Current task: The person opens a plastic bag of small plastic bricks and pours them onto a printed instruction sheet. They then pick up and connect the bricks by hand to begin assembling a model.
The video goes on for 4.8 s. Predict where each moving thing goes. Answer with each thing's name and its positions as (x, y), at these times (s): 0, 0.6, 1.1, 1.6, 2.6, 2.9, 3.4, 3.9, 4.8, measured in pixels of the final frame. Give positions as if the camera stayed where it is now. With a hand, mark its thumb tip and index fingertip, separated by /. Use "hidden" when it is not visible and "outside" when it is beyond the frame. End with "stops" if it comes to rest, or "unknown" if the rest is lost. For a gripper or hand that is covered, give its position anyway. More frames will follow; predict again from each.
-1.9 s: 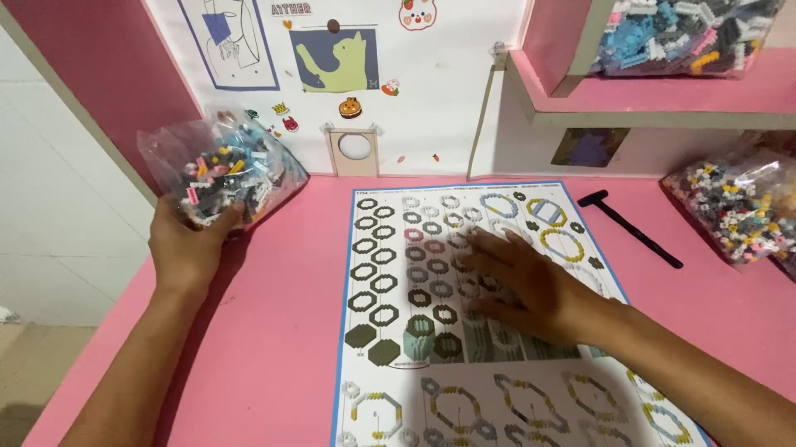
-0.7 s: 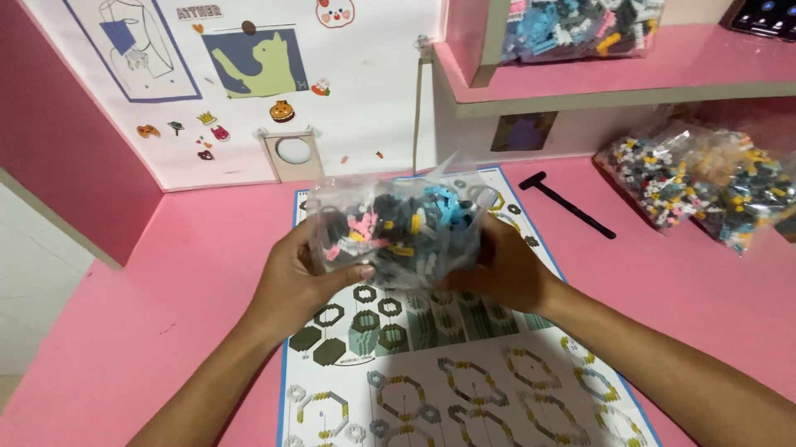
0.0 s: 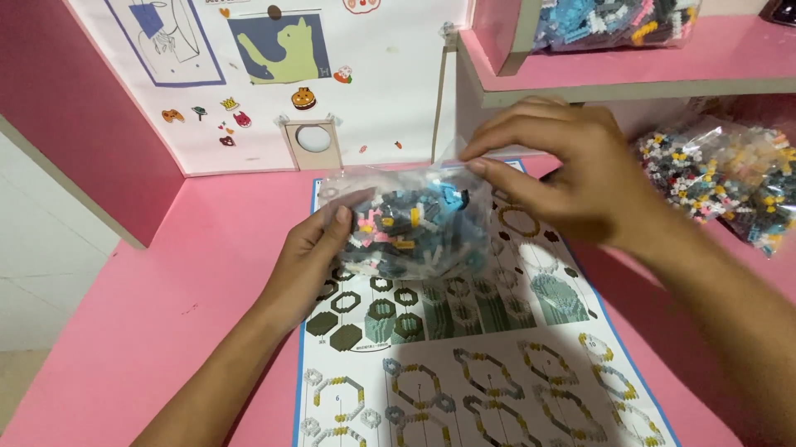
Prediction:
clear plastic bag of mixed bricks: (410, 223) (402, 229) (399, 225) (390, 231) (357, 222) (334, 217) (311, 199) (306, 207) (302, 215)
small black brick: hidden hidden hidden hidden hidden (453, 149) (435, 261) stops
left hand: (345, 211)/(372, 194) (334, 196)/(362, 185) (319, 181)/(343, 187) (312, 176)/(347, 173) (269, 161)/(303, 147) (234, 155)/(267, 143) (233, 103)/(258, 93) (241, 129)/(273, 125) (243, 130)/(276, 116)
right hand: (472, 169)/(462, 158) (441, 217)/(424, 185) (441, 210)/(411, 201) (414, 246)/(358, 226) (419, 206)/(404, 195) (472, 144)/(470, 131) (449, 211)/(430, 212) (365, 224)/(325, 202) (319, 243)/(279, 198)

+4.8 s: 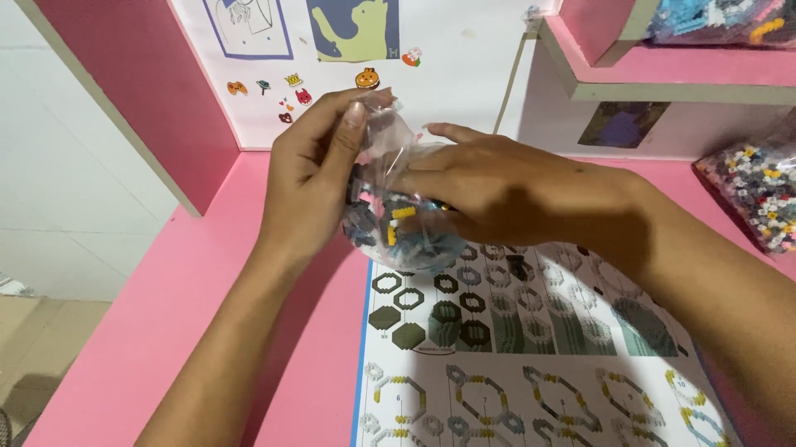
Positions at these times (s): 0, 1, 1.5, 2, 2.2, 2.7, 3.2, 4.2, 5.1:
clear plastic bag of mixed bricks: (400, 206) (390, 200) (373, 183) (380, 189) (393, 193) (396, 208) (395, 210) (399, 201) (392, 194)
small bunch of black bricks: hidden (434, 171) (500, 249) stops
small yellow brick: hidden (454, 161) (478, 230) (494, 277) stops
left hand: (358, 111)/(386, 98) (307, 105)/(338, 99) (277, 103)/(308, 103) (288, 105)/(319, 99) (316, 108)/(341, 99) (351, 124)/(379, 103) (325, 119)/(356, 104) (315, 122)/(341, 107) (300, 122)/(321, 107)
right hand: (409, 236)/(370, 185) (442, 186)/(420, 168) (512, 258)/(489, 252) (513, 213)/(493, 198) (460, 167)/(453, 157) (436, 214)/(379, 217) (424, 220)/(386, 209) (426, 172)/(402, 161) (412, 180)/(401, 167)

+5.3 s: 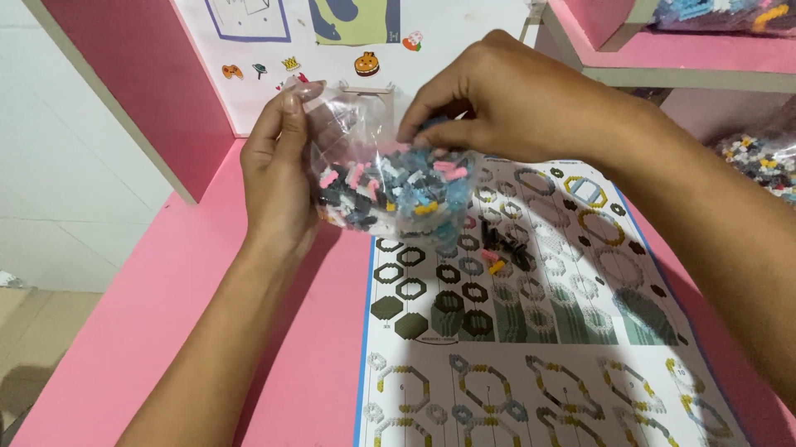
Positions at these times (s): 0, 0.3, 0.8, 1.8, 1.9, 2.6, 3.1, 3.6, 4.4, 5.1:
clear plastic bag of mixed bricks: (391, 178) (397, 179) (402, 181) (408, 185) (409, 186) (404, 185) (408, 186) (399, 184) (374, 175) (373, 177)
left hand: (295, 101)/(320, 92) (300, 100)/(327, 92) (306, 106)/(333, 99) (315, 114)/(339, 106) (316, 115)/(341, 104) (312, 113)/(337, 103) (308, 105)/(337, 97) (304, 102)/(335, 89) (273, 83)/(301, 77) (271, 85)/(301, 84)
right hand: (424, 144)/(400, 145) (404, 154)/(391, 143) (433, 161)/(413, 150) (432, 166)/(424, 152) (432, 167)/(427, 158) (443, 160)/(433, 152) (442, 151)/(427, 140) (502, 192)/(483, 182) (534, 217)/(520, 206) (496, 263)/(491, 253)

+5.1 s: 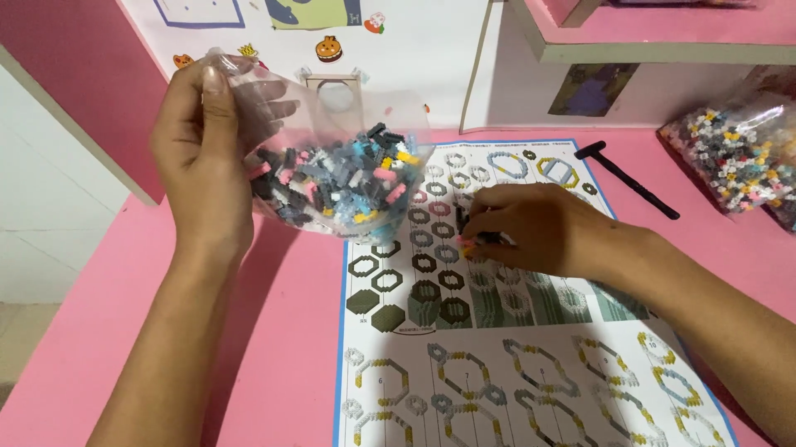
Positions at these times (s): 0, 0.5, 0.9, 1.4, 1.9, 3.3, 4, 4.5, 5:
clear plastic bag of mixed bricks: (336, 169) (351, 175) (373, 183) (380, 190) (373, 186) (384, 184) (365, 180) (380, 194) (393, 194)
small yellow brick: (469, 251) (474, 247) (390, 160) hidden hidden hidden hidden hidden hidden
small pink brick: (463, 241) (467, 246) (384, 151) hidden hidden hidden hidden hidden hidden
small black brick: hidden hidden hidden hidden (495, 130) (496, 280) stops
left hand: (212, 73)/(250, 72) (242, 94)/(270, 99) (262, 99)/(294, 106) (269, 106)/(300, 107) (262, 106)/(293, 105) (266, 108)/(299, 108) (246, 101)/(278, 114) (271, 118)/(295, 121) (300, 120)/(321, 132)
right hand: (472, 250)/(466, 240) (475, 255)/(466, 253) (398, 178)/(374, 144) (443, 181)/(417, 161) (505, 155)/(476, 122) (448, 157)/(434, 154) (525, 180)/(510, 167) (419, 223)/(399, 208) (426, 203)/(415, 187)

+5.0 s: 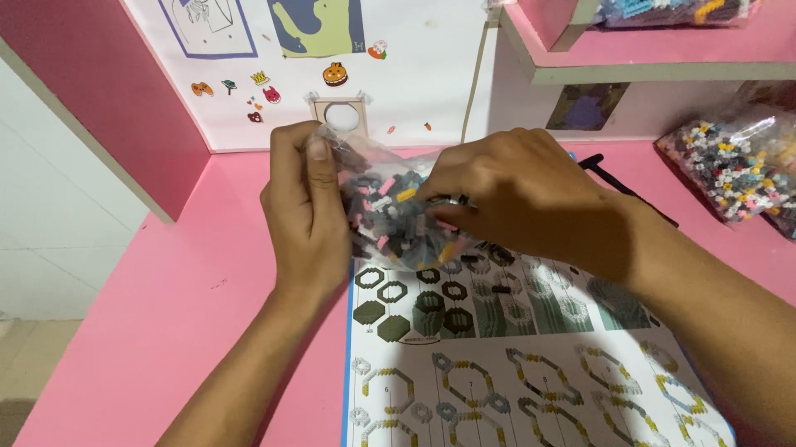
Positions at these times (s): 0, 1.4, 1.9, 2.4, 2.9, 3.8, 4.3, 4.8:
clear plastic bag of mixed bricks: (400, 209) (416, 214) (400, 203) stops
left hand: (315, 143)/(333, 152) (333, 165)/(357, 163) (294, 141)/(321, 149) (308, 129)/(328, 133) (314, 129)/(336, 136) (309, 129)/(333, 132) (308, 130)/(331, 132) (317, 128)/(340, 135)
right hand: (432, 217)/(421, 201) (449, 188)/(444, 192) (511, 235)/(497, 229) (430, 217)/(418, 211) (432, 250)/(408, 228) (437, 215)/(425, 229) (430, 196)/(414, 202) (447, 239)/(451, 241)

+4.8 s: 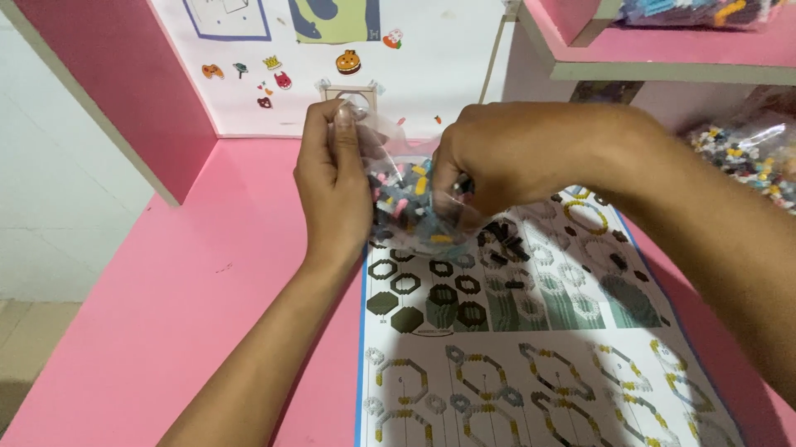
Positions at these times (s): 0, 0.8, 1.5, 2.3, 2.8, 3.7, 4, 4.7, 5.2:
clear plastic bag of mixed bricks: (420, 199) (418, 196) (406, 191) (406, 190) (415, 196) (396, 198) (393, 194) (393, 189) (398, 187)
left hand: (344, 113)/(364, 122) (341, 119)/(360, 126) (315, 119)/(334, 128) (314, 113)/(337, 112) (358, 113)/(375, 105) (327, 109)/(345, 101) (314, 111)/(336, 107) (352, 167)/(345, 111) (357, 146)/(359, 135)
right hand: (468, 232)/(473, 234) (461, 220)/(421, 223) (519, 141)/(501, 122) (510, 210)/(489, 196) (431, 207)/(408, 200) (405, 207)/(388, 204) (411, 188)/(403, 188) (491, 105)/(490, 88) (522, 126)/(519, 116)

